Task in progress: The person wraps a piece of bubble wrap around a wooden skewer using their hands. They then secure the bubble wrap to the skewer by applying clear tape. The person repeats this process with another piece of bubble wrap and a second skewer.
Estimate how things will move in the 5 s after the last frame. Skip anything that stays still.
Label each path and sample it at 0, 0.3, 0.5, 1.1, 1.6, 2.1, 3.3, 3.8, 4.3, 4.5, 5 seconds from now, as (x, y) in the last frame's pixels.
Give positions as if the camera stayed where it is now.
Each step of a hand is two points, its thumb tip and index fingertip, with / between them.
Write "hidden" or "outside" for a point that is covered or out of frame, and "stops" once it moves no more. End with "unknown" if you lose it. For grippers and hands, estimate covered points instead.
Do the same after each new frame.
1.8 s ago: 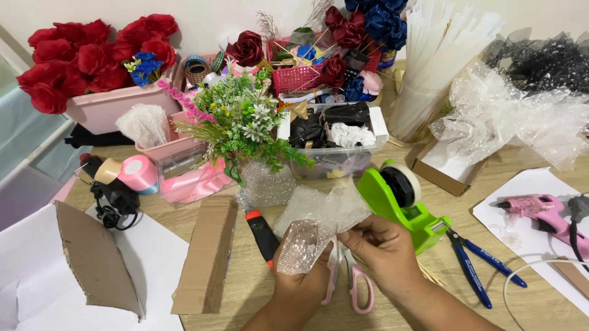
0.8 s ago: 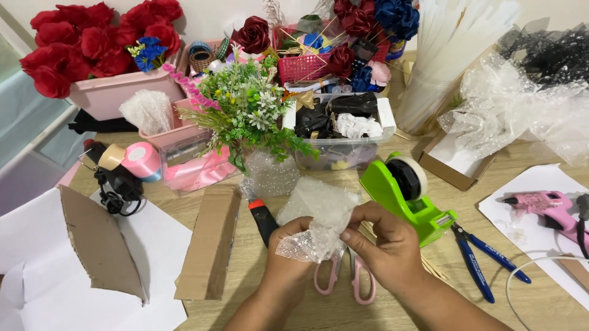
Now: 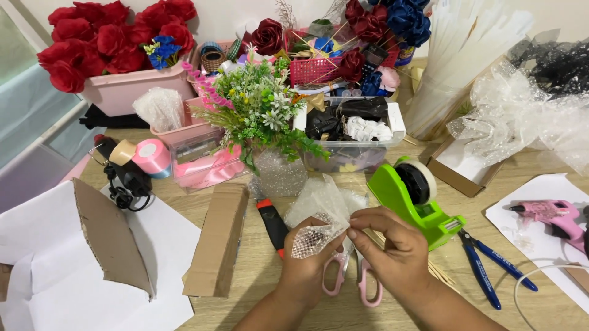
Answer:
sparkly white mesh wrap piece: (322, 223) (320, 227) (318, 226) (314, 224) (320, 234) (324, 245) (344, 232) (345, 230) (360, 237) (364, 241) (339, 226)
left hand: (344, 235)/(329, 231) (346, 233)/(341, 221) (341, 228)/(338, 214) (337, 225)/(335, 231) (333, 244)/(333, 240) (336, 243)/(336, 248) (318, 239)/(329, 222) (329, 236)/(319, 219) (330, 248)/(344, 251) (341, 258)/(350, 255) (396, 316)/(400, 283)
right hand: (350, 234)/(352, 227) (353, 232)/(352, 227) (352, 233)/(354, 224) (360, 250)/(349, 229) (351, 235)/(354, 224) (356, 236)/(356, 225) (372, 222)/(372, 211) (375, 225)/(369, 214) (377, 227)/(371, 212) (376, 229)/(372, 212) (364, 223)/(362, 216)

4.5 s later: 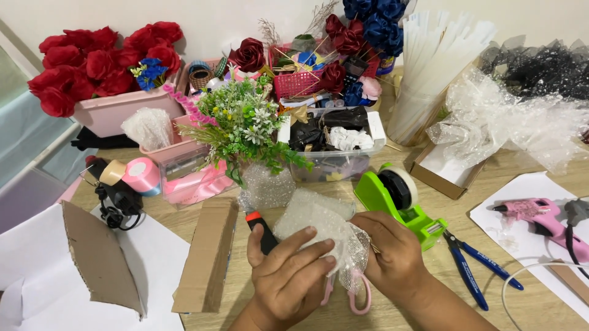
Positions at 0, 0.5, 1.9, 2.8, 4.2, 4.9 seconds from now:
sparkly white mesh wrap piece: (346, 248) (321, 235) hidden hidden hidden hidden
left hand: (320, 267)/(331, 263) (377, 321)/(379, 288) (300, 229)/(302, 228) (306, 226)/(301, 226) (301, 227)/(301, 226) (300, 226)/(301, 225)
right hand: (357, 236)/(353, 220) (345, 231)/(343, 224) (416, 201)/(419, 188) (409, 219)/(431, 218) (419, 213)/(427, 212) (413, 220)/(419, 216)

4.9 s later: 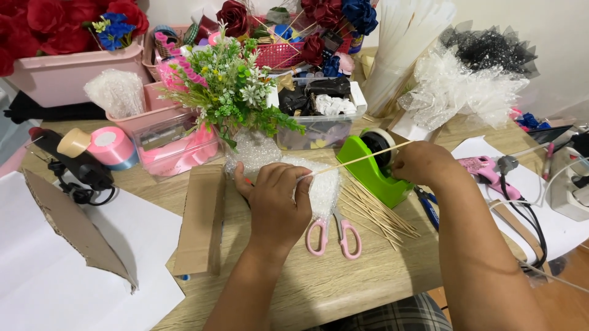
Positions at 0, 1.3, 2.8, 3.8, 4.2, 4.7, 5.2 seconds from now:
right hand: (392, 174)/(396, 172) (391, 174)/(399, 172) (397, 163)/(403, 165) (417, 163)/(417, 166) (427, 189)/(428, 194) (435, 182)/(427, 182) (421, 188)/(418, 191)

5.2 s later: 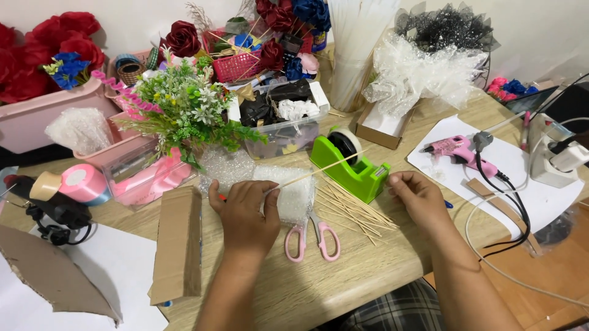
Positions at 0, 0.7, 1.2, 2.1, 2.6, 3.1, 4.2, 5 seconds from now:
wooden skewer: (320, 170) (319, 170) (319, 172) (319, 171) (320, 172) (322, 172) (324, 171) (313, 153)
strip of clear tape: (377, 168) (377, 168) (378, 166) (377, 165) (377, 165) (379, 165) (383, 170) (318, 204)
left hand: (276, 189)/(274, 187) (278, 188)/(274, 188) (279, 189)/(275, 189) (278, 189)/(275, 189) (279, 189)/(275, 188) (280, 187)/(276, 187) (281, 188)/(277, 187) (287, 190)/(288, 189)
right hand: (393, 176)/(392, 179) (383, 184)/(391, 179) (391, 185)/(396, 184) (389, 173)/(391, 182) (387, 179)/(394, 174) (386, 168)/(387, 170) (388, 176)/(397, 189) (317, 209)/(320, 206)

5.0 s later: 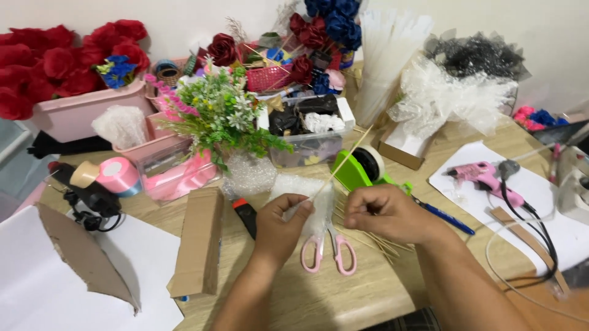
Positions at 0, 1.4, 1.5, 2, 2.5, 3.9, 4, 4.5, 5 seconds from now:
sparkly white mesh wrap piece: hidden (319, 238) (318, 240) (320, 234) (310, 213) (315, 216) (321, 219) (328, 242) (319, 228)
wooden skewer: (339, 168) (360, 177) (362, 180) (358, 190) (359, 169) (358, 168) (359, 169) (362, 172) (355, 165)
strip of clear tape: (341, 219) (325, 211) (324, 212) (322, 211) hidden hidden hidden hidden hidden
left hand: (310, 202)/(311, 201) (319, 210)/(317, 219) (320, 212)/(318, 222) (320, 211)/(316, 219) (326, 205)/(318, 202) (330, 208)/(322, 205) (325, 207)/(322, 210) (333, 223)/(337, 228) (326, 217)/(322, 197)
right hand: (340, 223)/(343, 221) (329, 212)/(321, 181) (327, 211)/(314, 192) (329, 199)/(318, 203) (326, 196)/(321, 195) (329, 200)/(324, 203) (330, 200)/(324, 206) (343, 202)/(334, 208) (333, 204)/(329, 204)

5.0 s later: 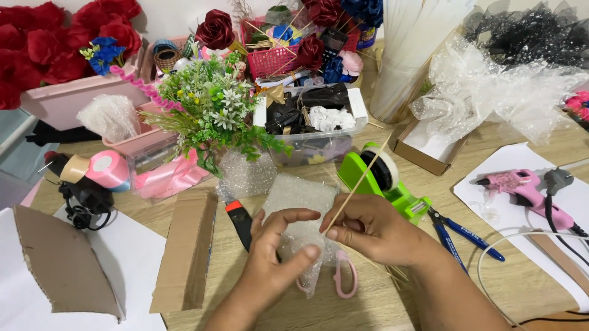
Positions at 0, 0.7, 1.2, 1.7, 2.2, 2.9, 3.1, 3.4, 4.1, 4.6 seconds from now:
sparkly white mesh wrap piece: (307, 262) (332, 303) (314, 261) (321, 292) (306, 252) (305, 282) (321, 274) (316, 288) (344, 266) (334, 281)
wooden skewer: (357, 185) (365, 203) (355, 186) (351, 193) (354, 185) (343, 190) (331, 184) (325, 189) (339, 180) (312, 188)
left hand: (316, 248)/(316, 219) (337, 266)/(345, 281) (323, 239)/(321, 245) (334, 256)/(341, 269) (325, 239)/(319, 238) (324, 250)/(330, 272) (307, 240)/(314, 239) (321, 253)/(319, 260) (280, 212)/(310, 221) (288, 219)/(281, 195)
right hand: (325, 234)/(322, 231) (346, 253)/(335, 258) (329, 230)/(325, 233) (346, 241)/(333, 249) (329, 225)/(324, 227) (330, 244)/(325, 244) (322, 238)/(319, 240) (320, 239)/(316, 241) (332, 223)/(322, 218) (318, 243)/(318, 234)

